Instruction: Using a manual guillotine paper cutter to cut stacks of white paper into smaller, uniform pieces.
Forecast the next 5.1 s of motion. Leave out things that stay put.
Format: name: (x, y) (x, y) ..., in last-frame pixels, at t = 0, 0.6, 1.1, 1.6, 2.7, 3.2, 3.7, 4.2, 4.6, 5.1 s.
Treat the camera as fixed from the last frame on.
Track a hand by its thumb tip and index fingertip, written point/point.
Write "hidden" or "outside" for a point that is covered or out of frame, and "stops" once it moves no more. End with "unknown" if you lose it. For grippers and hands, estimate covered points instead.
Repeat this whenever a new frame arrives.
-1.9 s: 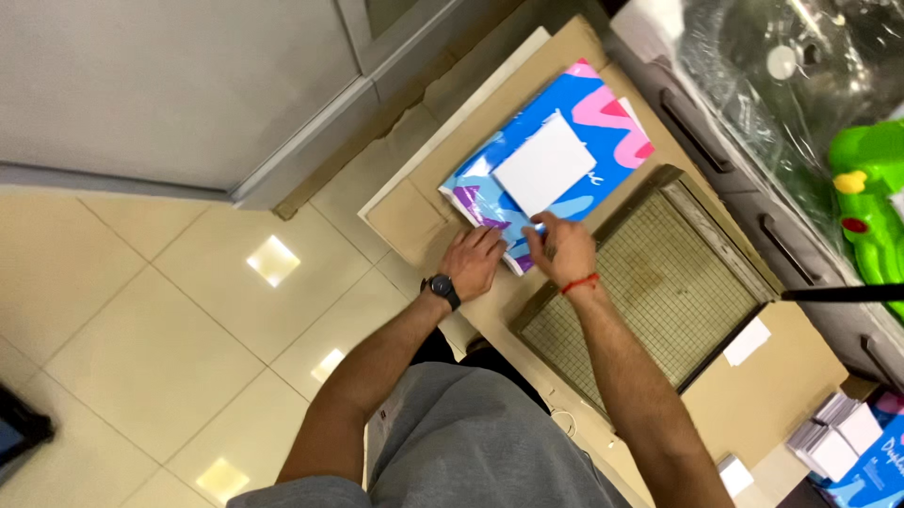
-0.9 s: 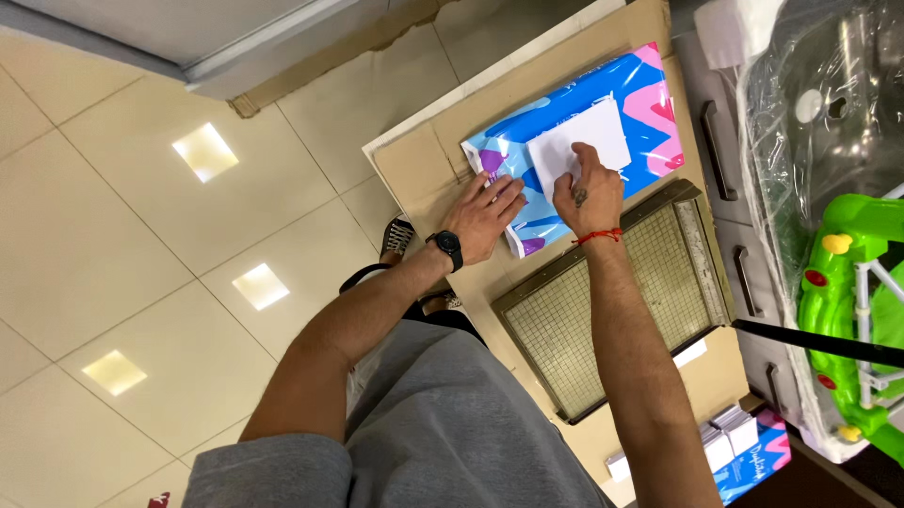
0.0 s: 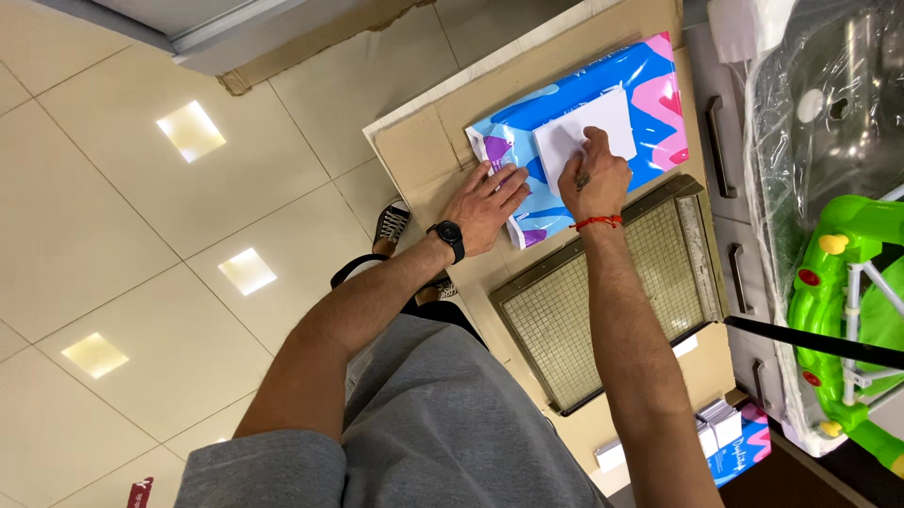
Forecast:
thin batch of white paper sheets: (579, 137) (579, 138) (580, 140) (586, 138) (586, 135) (578, 144) (599, 296) (575, 321) (571, 314) (594, 361)
left hand: (494, 213)/(527, 185) (495, 213)/(526, 185) (493, 213)/(526, 185) (534, 182)/(543, 155) (549, 155)/(556, 158) (536, 157)/(541, 142) (573, 273)/(585, 263) (562, 299)/(571, 299) (560, 302)/(567, 295) (574, 346)/(579, 343)
right hand: (577, 158)/(585, 132) (545, 169)/(587, 131) (545, 173)/(588, 132) (553, 171)/(590, 133) (558, 168)/(588, 133) (581, 153)/(586, 145) (614, 320)/(619, 319) (579, 340)/(590, 334) (577, 333)/(583, 328) (611, 389)/(612, 382)

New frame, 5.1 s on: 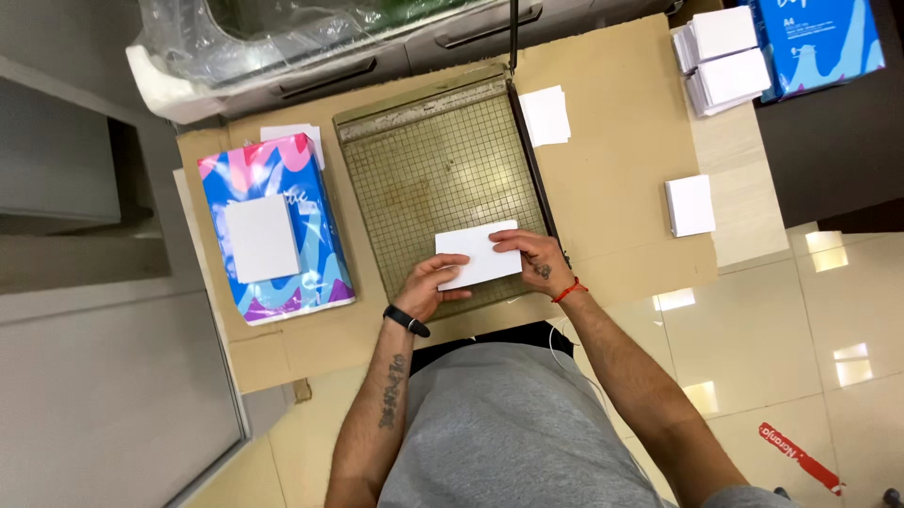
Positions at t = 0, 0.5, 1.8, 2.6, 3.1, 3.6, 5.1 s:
thin batch of white paper sheets: (477, 254) (483, 239) (527, 122) (529, 118) (526, 120) (524, 120) (479, 187)
left hand: (459, 269)/(467, 256) (469, 256)/(479, 244) (508, 147)/(497, 117) (512, 145)/(499, 115) (514, 141)/(499, 118) (519, 149)/(499, 119) (452, 193)/(454, 186)
right hand: (514, 243)/(492, 249) (554, 215)/(554, 209) (544, 119)/(548, 122) (546, 114)/(555, 116) (552, 128)/(556, 138) (566, 127)/(565, 134) (497, 183)/(496, 175)

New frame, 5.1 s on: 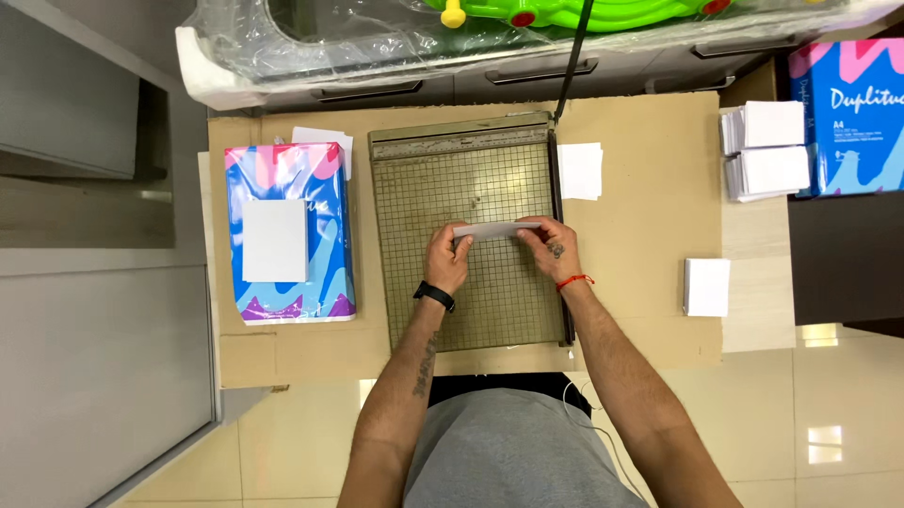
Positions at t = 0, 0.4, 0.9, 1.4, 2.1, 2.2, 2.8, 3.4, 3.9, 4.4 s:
thin batch of white paper sheets: (496, 230) (495, 228) (517, 232) (528, 227) (530, 207) (528, 207) (529, 240) (550, 180) stops
left hand: (467, 231)/(470, 225) (466, 231)/(469, 225) (492, 231)/(491, 227) (505, 224)/(506, 221) (495, 227)/(492, 238) (500, 230)/(499, 240) (506, 246)/(504, 260) (521, 191)/(519, 166) stops
right hand: (514, 230)/(515, 221) (515, 224)/(515, 216) (537, 229)/(539, 224) (545, 219)/(547, 218) (514, 233)/(522, 234) (511, 232)/(518, 234) (556, 243)/(557, 246) (579, 195)/(578, 197) stops

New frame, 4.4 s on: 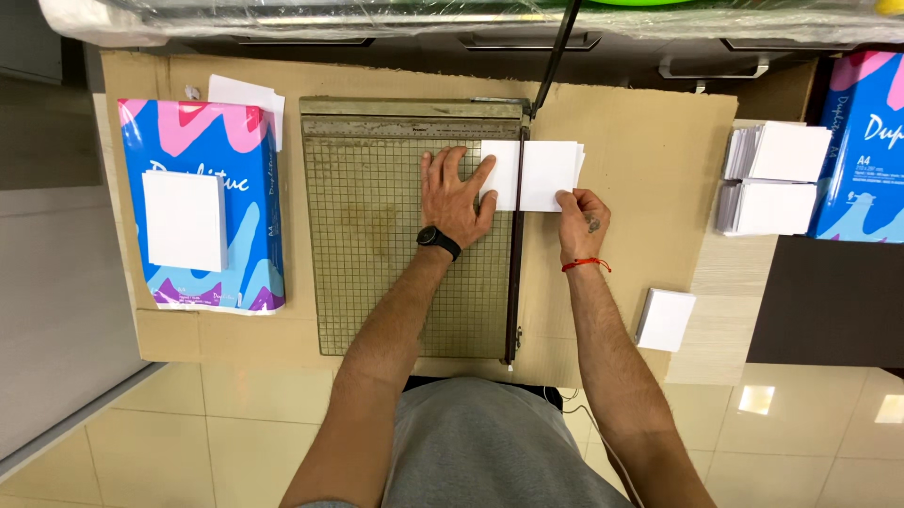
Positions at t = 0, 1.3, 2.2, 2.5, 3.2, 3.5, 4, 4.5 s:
thin batch of white paper sheets: (530, 175) (528, 168) (519, 178) (519, 173) (516, 179) (524, 172) (513, 173) (513, 187)
black guillotine blade arm: (557, 54) (557, 54) (542, 220) (531, 294) (530, 257) (548, 274) (602, 98) outside
left hand: (493, 189)/(492, 158) (496, 187)/(512, 156) (502, 195)/(511, 159) (504, 194)/(513, 159) (500, 199)/(510, 165) (502, 193)/(513, 158) (500, 194)/(507, 158) (486, 193)/(491, 155)
right hand: (560, 194)/(558, 196) (675, 24)/(686, 7) (531, 277)/(614, 312) (517, 444)/(556, 415) (515, 368)/(517, 385) (543, 444)/(555, 417) outside unknown

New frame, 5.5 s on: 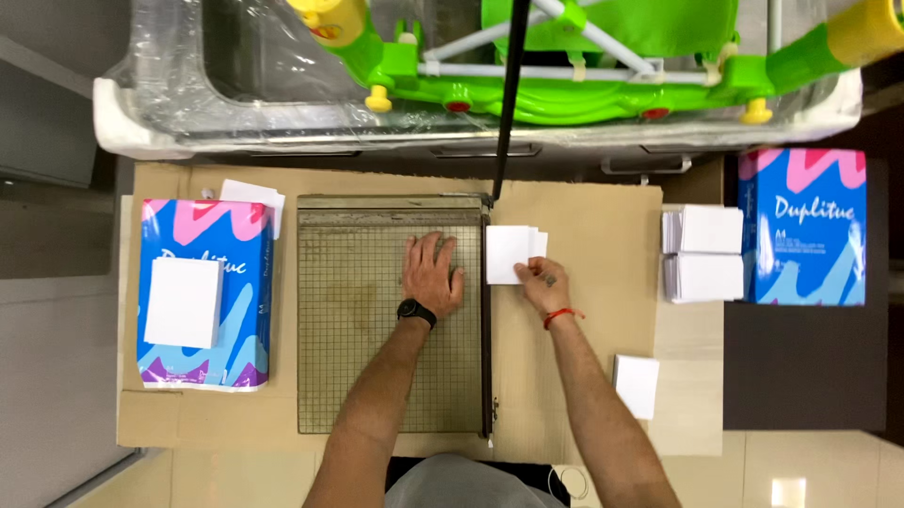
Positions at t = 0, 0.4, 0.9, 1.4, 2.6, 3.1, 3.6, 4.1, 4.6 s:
loose pile of cut white paper: (538, 246) (538, 246) (542, 300) (556, 462) (384, 361) (388, 356) (439, 362) (603, 401) (635, 391)
left hand: (462, 266)/(455, 239) (480, 259)/(466, 238) (528, 318)/(543, 275) (536, 464)/(564, 425) (372, 360)/(380, 350) (381, 357)/(387, 344) (426, 355)/(424, 345) (597, 384)/(600, 370) (622, 385)/(635, 352)
right hand: (517, 264)/(521, 268) (528, 322)/(528, 321) (529, 443)/(517, 444) (547, 472)/(548, 471) (380, 369)/(389, 353) (397, 361)/(395, 350) (447, 378)/(450, 373) (610, 416)/(602, 420) (649, 419)/(631, 424)

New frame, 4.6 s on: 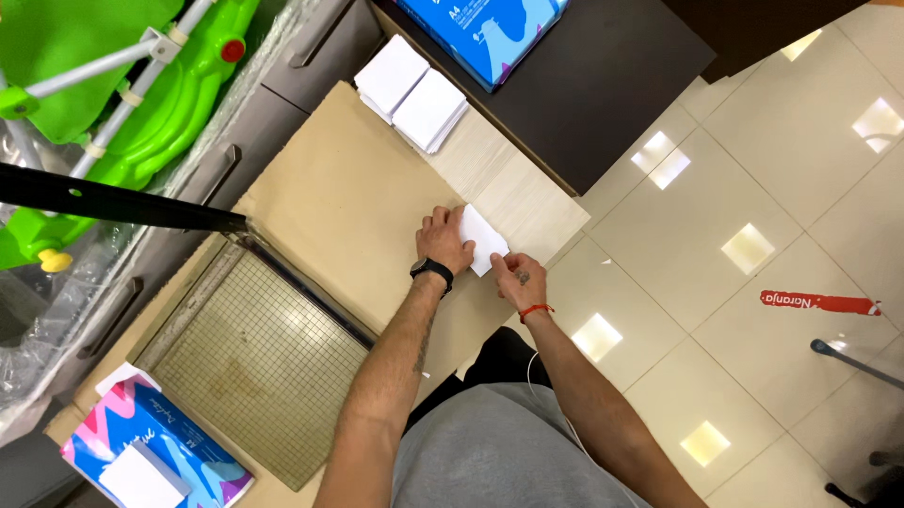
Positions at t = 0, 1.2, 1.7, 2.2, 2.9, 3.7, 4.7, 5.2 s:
small neat stack of cut white paper: (482, 240) (334, 363) (275, 395) (273, 393) (269, 396) (283, 387) stops
left hand: (472, 244)/(461, 211) (338, 371)/(328, 356) (281, 402)/(267, 388) (279, 396)/(271, 385) (256, 398)/(270, 381) (296, 388)/(288, 369) (283, 385)/(277, 369) (284, 386)/(278, 373)
right hand: (493, 254)/(498, 266) (348, 366)/(341, 351) (290, 386)/(281, 377) (287, 386)/(276, 377) (268, 373)/(272, 378) (289, 385)/(278, 377) (292, 375)/(274, 370) (293, 376)/(273, 371)

